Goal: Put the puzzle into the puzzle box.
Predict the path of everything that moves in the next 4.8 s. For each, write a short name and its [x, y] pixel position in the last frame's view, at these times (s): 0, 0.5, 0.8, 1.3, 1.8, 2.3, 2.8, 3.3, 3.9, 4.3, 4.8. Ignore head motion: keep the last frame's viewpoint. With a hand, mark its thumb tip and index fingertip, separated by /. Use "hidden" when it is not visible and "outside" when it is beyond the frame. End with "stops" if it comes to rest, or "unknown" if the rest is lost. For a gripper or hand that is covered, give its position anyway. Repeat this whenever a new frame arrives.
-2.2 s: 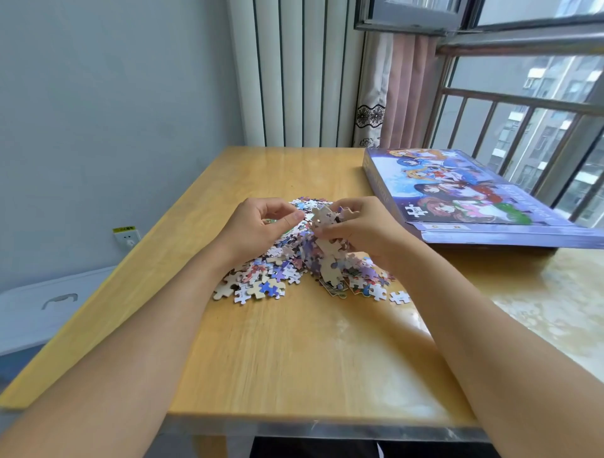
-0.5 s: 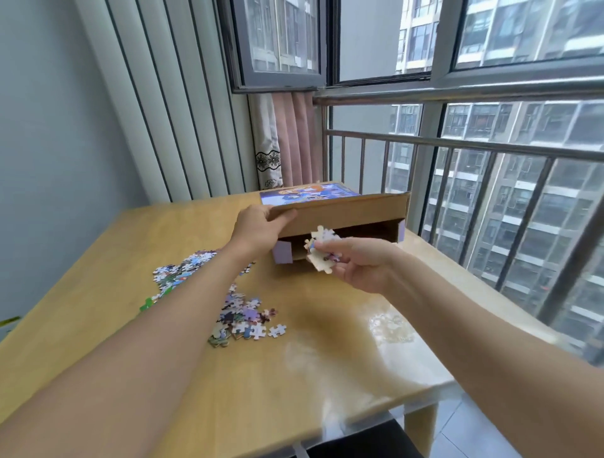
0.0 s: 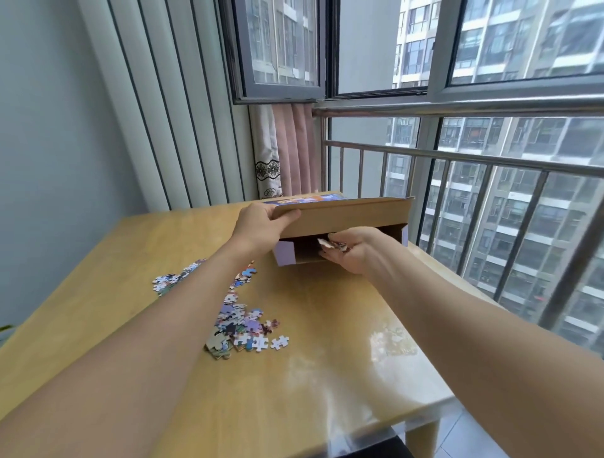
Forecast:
purple illustrated puzzle box: [340, 225] [338, 202] [336, 188] [332, 179] [326, 234] [326, 234] [326, 234] [326, 234] [326, 234] [326, 234] [319, 226]
pile of loose puzzle pieces: [225, 314] [225, 314] [225, 314] [225, 314] [225, 314] [225, 314] [203, 325] [210, 330] stops
handful of puzzle pieces: [334, 246] [318, 231] hidden hidden hidden hidden hidden hidden hidden hidden hidden
handful of puzzle pieces: hidden hidden hidden hidden hidden hidden hidden [175, 298] [200, 273] [234, 264] [302, 248]
left hand: [298, 210]/[296, 217] [292, 178]/[292, 181] [279, 160]/[282, 166] [263, 158]/[269, 178] [284, 254]/[277, 270] [143, 287]/[141, 280] [153, 302]/[161, 291] [166, 312]/[165, 287] [159, 300]/[171, 274] [203, 292]/[208, 257] [290, 254]/[288, 266]
right hand: [325, 239]/[322, 236] [340, 223]/[340, 220] [344, 214]/[337, 214] [341, 194]/[335, 197] [280, 255]/[273, 255] [188, 259]/[228, 248] [150, 335]/[174, 287] [171, 329]/[176, 282] [187, 290]/[199, 272] [214, 261]/[219, 257] [283, 241]/[283, 239]

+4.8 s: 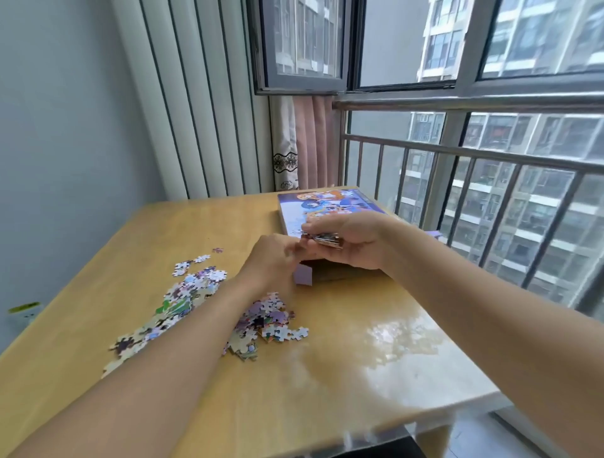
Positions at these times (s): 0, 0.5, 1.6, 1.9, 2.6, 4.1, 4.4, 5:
purple illustrated puzzle box: [338, 219] [362, 216] [363, 173] [363, 182] [342, 233] stops
pile of loose puzzle pieces: [212, 314] [212, 314] [212, 314] [212, 314] [212, 314] [233, 324] [240, 318] [240, 318]
handful of puzzle pieces: [324, 240] [362, 236] hidden hidden hidden hidden hidden hidden
handful of puzzle pieces: hidden hidden hidden hidden hidden [206, 303] [207, 300] [199, 288]
left hand: [309, 246]/[306, 258] [313, 196]/[312, 215] [299, 148]/[303, 157] [299, 159]/[298, 185] [231, 260]/[229, 257] [202, 334]/[205, 282] [204, 313]/[204, 283] [203, 301]/[197, 272]
right hand: [304, 232]/[305, 231] [349, 229]/[348, 229] [365, 192]/[356, 194] [357, 206]/[355, 214] [233, 304]/[230, 267] [212, 323]/[205, 281] [208, 332]/[203, 284] [212, 298]/[212, 289]

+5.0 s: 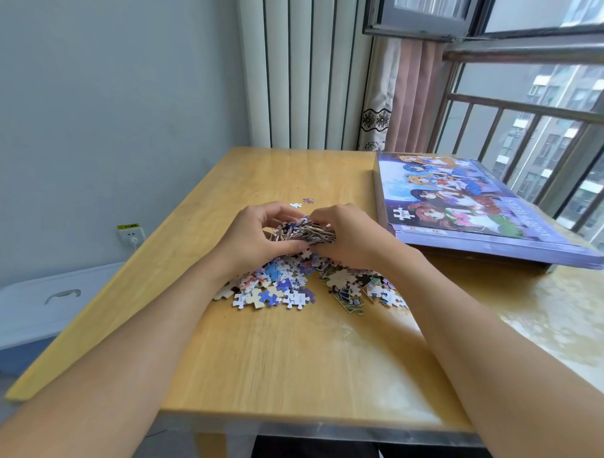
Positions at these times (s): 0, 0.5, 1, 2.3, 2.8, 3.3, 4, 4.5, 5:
purple illustrated puzzle box: [461, 204] [461, 204] [461, 204] [487, 184] [506, 160] [508, 155] [507, 97] [490, 175] [460, 201]
handful of puzzle pieces: [304, 232] [339, 201] [384, 182] [493, 204] [488, 179] [506, 175] hidden hidden hidden
left hand: [310, 247]/[304, 216] [307, 239]/[295, 206] [365, 239]/[355, 198] [463, 142]/[455, 153] [488, 107]/[475, 129] [489, 101]/[469, 125] [480, 3]/[465, 25] [447, 138]/[449, 153] [430, 208]/[428, 218]
right hand: [315, 246]/[314, 236] [328, 211]/[341, 213] [373, 189]/[380, 187] [486, 193]/[476, 200] [524, 169]/[511, 156] [551, 172]/[534, 182] [556, 94]/[546, 97] [530, 199]/[517, 208] [435, 208]/[431, 209]

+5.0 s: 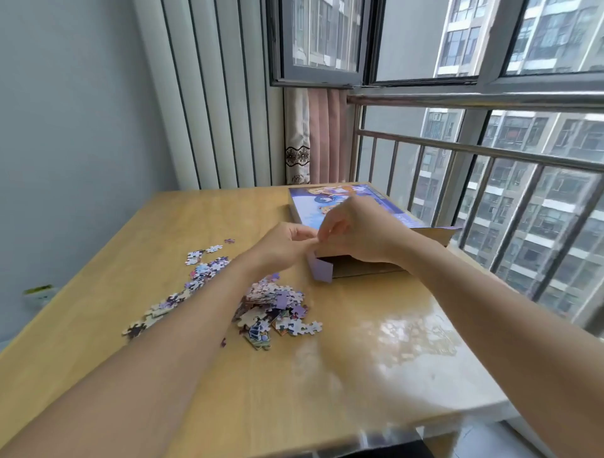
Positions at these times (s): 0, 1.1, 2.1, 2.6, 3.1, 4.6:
pile of loose puzzle pieces: [241, 302] [226, 308] [228, 317] [221, 317] [219, 320] [241, 303]
handful of puzzle pieces: hidden hidden [247, 288] [243, 284] [232, 287] [259, 248]
left hand: [324, 240]/[326, 247] [178, 251]/[194, 251] [224, 258]/[239, 262] [214, 247]/[228, 251] [207, 268]/[217, 274] [213, 249]/[220, 245]
right hand: [321, 241]/[320, 242] [192, 245]/[201, 246] [247, 328]/[241, 265] [244, 320]/[241, 260] [222, 329]/[218, 264] [245, 239]/[248, 243]

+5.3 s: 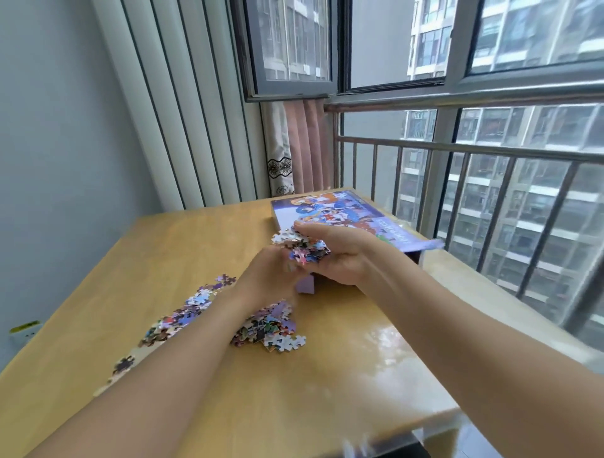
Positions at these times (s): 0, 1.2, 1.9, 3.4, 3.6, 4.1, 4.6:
purple illustrated puzzle box: [340, 225] [357, 208] [349, 180] [337, 239] stops
pile of loose puzzle pieces: [231, 317] [231, 317] [231, 317] [209, 334] [195, 336] [199, 340] [198, 341]
handful of puzzle pieces: [301, 246] [329, 228] [321, 207] hidden hidden hidden hidden
left hand: [304, 268]/[299, 267] [304, 184]/[295, 208] [284, 164]/[291, 169] [220, 290]/[203, 281] [166, 318]/[147, 316] [188, 269]/[203, 280] [194, 284]/[202, 281]
right hand: [291, 230]/[291, 236] [376, 174]/[344, 189] [351, 207]/[343, 211] [237, 365]/[268, 286] [205, 358]/[252, 281] [199, 360]/[213, 288] [213, 328]/[217, 295]

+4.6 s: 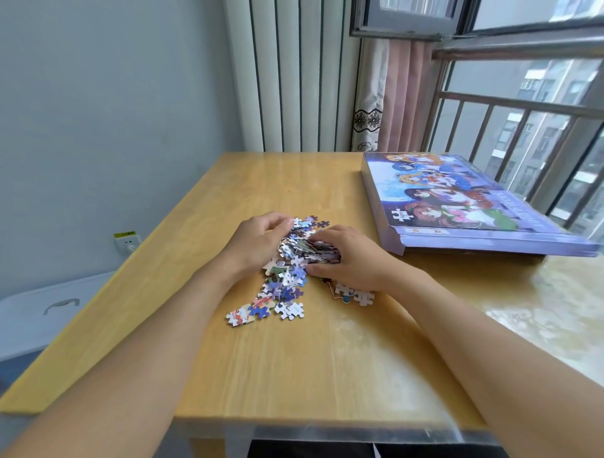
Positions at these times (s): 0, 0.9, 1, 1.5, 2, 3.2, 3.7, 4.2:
pile of loose puzzle pieces: [293, 276] [309, 275] stops
handful of puzzle pieces: [314, 249] [308, 242] [309, 238] [336, 210] [326, 224] [327, 231] [337, 235] [458, 253]
left hand: [291, 220]/[295, 220] [297, 241]/[296, 219] [295, 226]/[295, 216] [281, 205]/[287, 214] [311, 227]/[307, 212] [320, 231]/[319, 221] [302, 218]/[308, 211] [388, 235]/[421, 218]
right hand: [305, 267]/[309, 236] [307, 257]/[299, 227] [308, 250]/[304, 229] [323, 207]/[328, 208] [328, 208]/[317, 216] [325, 215]/[316, 224] [332, 225]/[325, 228] [451, 244]/[439, 242]

